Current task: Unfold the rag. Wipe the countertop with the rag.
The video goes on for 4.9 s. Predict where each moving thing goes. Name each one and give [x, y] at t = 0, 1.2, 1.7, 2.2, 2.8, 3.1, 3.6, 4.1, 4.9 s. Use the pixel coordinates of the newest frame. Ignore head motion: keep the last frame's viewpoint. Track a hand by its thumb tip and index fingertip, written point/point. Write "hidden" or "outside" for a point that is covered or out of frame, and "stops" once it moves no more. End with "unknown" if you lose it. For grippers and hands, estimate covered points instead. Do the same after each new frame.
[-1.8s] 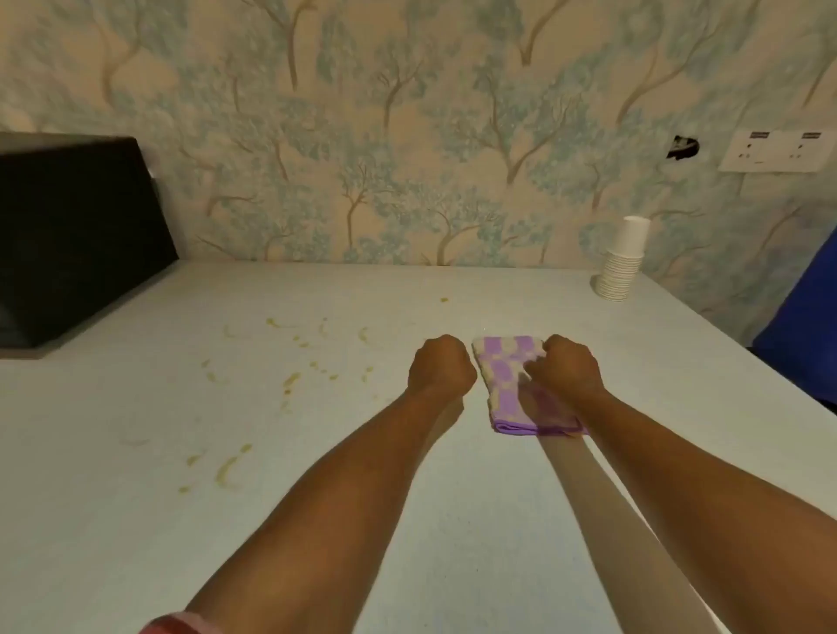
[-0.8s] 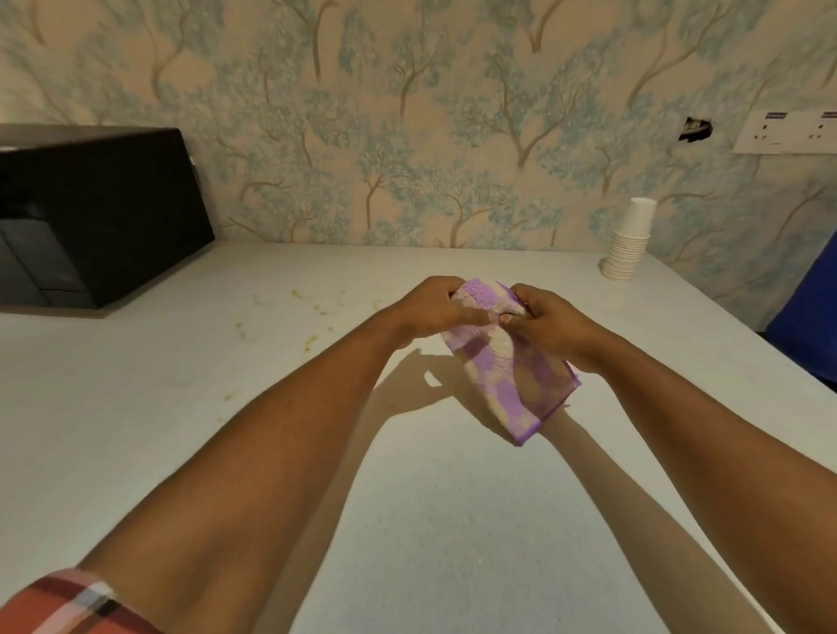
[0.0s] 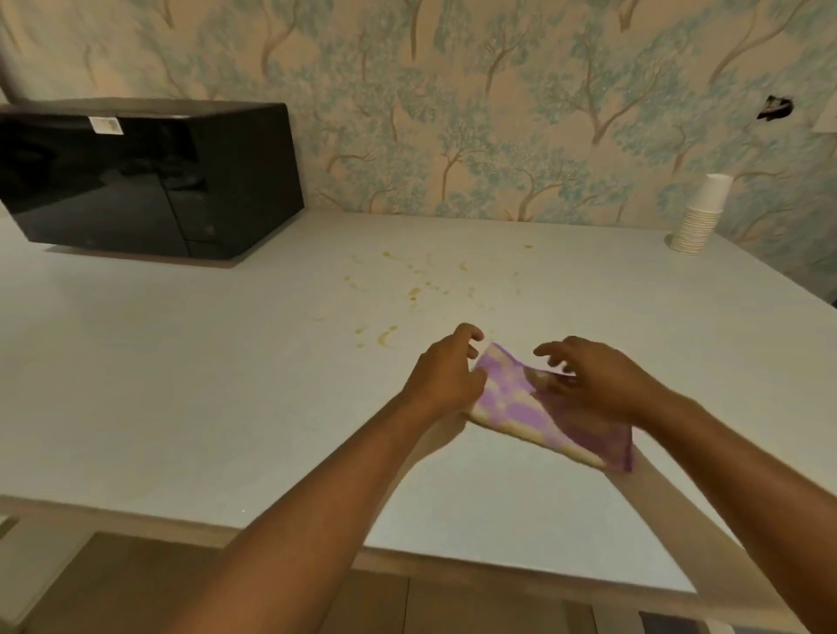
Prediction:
purple and cream checkered rag: [547, 410] [454, 350] [429, 353] [406, 339] [392, 316] [350, 313] [424, 319] [502, 336] [432, 319]
left hand: [483, 366]/[482, 340] [344, 378]/[317, 347] [344, 379]/[316, 346] [344, 378]/[316, 346] [345, 378]/[312, 345] [345, 377]/[312, 346] [344, 379]/[315, 347] [350, 327]/[330, 304] [354, 321]/[327, 299]
right hand: [534, 376]/[534, 359] [421, 357]/[408, 338] [396, 370]/[373, 351] [375, 347]/[358, 333] [356, 320]/[348, 304] [314, 318]/[304, 308] [386, 318]/[383, 306] [466, 325]/[465, 314] [401, 323]/[392, 310]

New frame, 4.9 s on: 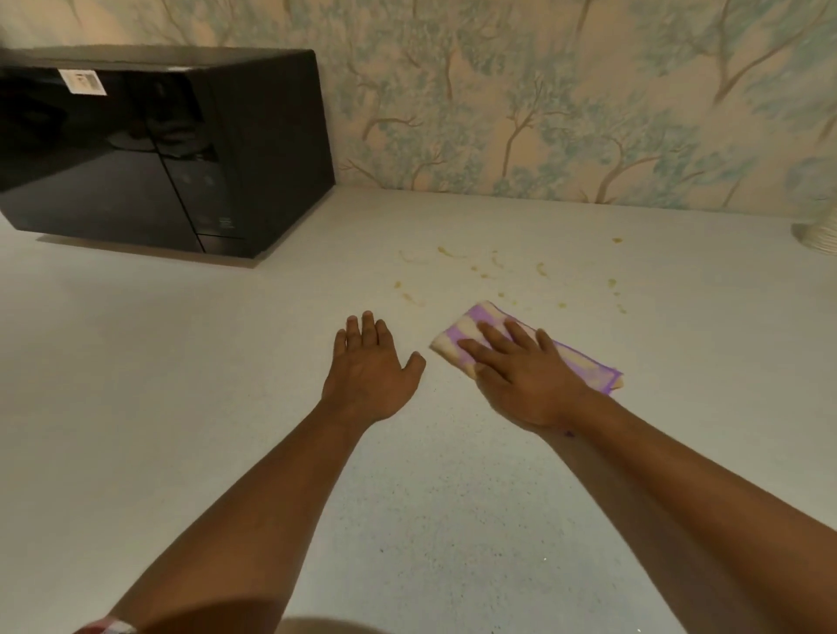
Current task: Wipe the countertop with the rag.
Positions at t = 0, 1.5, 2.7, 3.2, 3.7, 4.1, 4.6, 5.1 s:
purple and cream checkered rag: [524, 359] [447, 295] [324, 279] [363, 275] [399, 272] [505, 314] [596, 358] [645, 357]
right hand: [482, 364]/[463, 338] [413, 303]/[397, 288] [281, 288]/[271, 271] unknown

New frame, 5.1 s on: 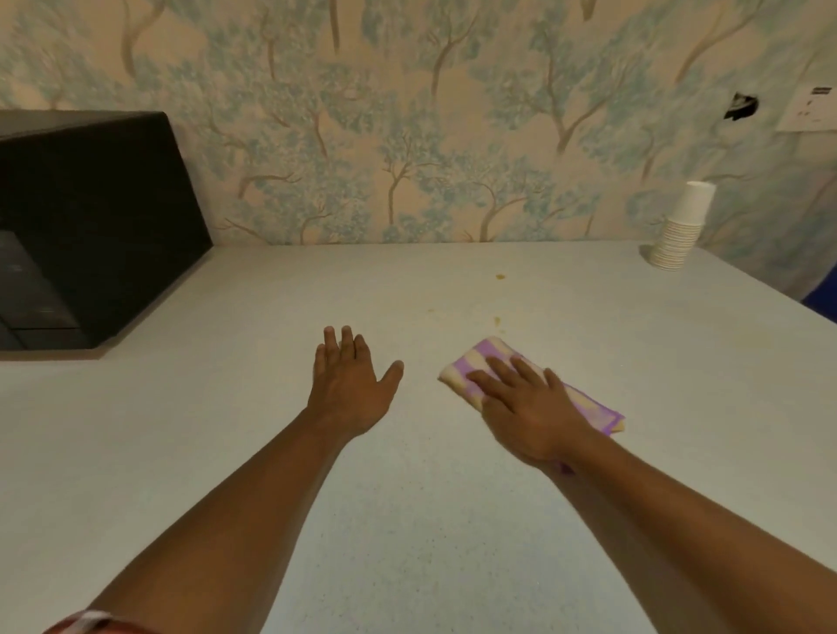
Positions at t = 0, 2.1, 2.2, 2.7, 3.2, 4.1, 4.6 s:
purple and cream checkered rag: [528, 396] [427, 296] [424, 313] [417, 294] [364, 289] [312, 306] [437, 314]
left hand: [397, 362]/[355, 334] [397, 371]/[360, 340] [398, 370]/[360, 340] [398, 373]/[359, 341] [399, 371]/[361, 340] [388, 393]/[359, 342] [400, 371]/[362, 340]
right hand: [487, 395]/[474, 370] [396, 299]/[391, 286] [391, 323]/[381, 310] [385, 297]/[386, 285] [339, 293]/[334, 281] [293, 312]/[276, 301] [415, 320]/[405, 301]

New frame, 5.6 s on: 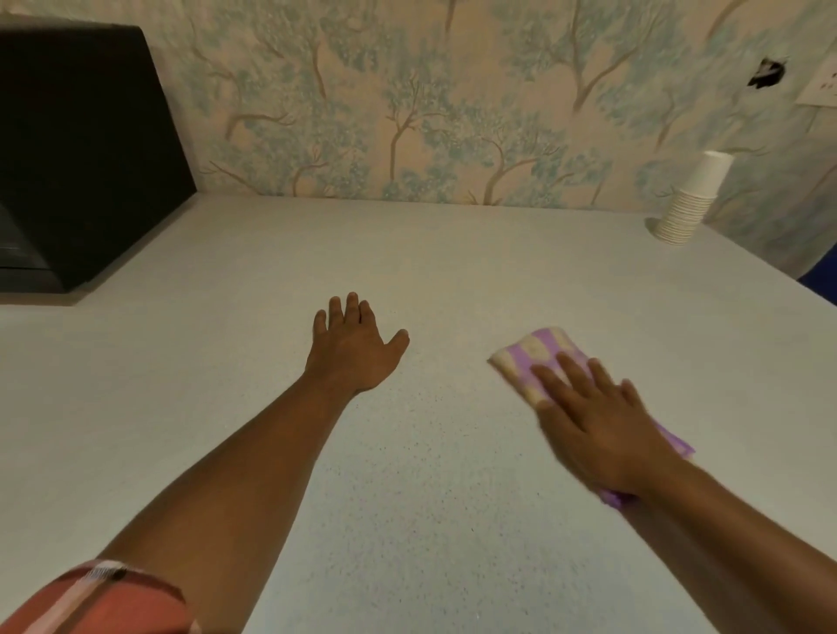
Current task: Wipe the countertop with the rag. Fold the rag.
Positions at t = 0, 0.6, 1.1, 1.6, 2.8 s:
purple and cream checkered rag: [585, 409] [595, 441] [547, 472] [554, 471] [648, 326]
left hand: [401, 332]/[358, 301] [402, 333]/[358, 299] [458, 358]/[432, 388] [507, 443]/[490, 453] [619, 301]/[620, 297]
right hand: [549, 398]/[542, 361] [552, 429]/[546, 385] [523, 451]/[521, 432] [572, 441]/[589, 448] [688, 314]/[677, 296]

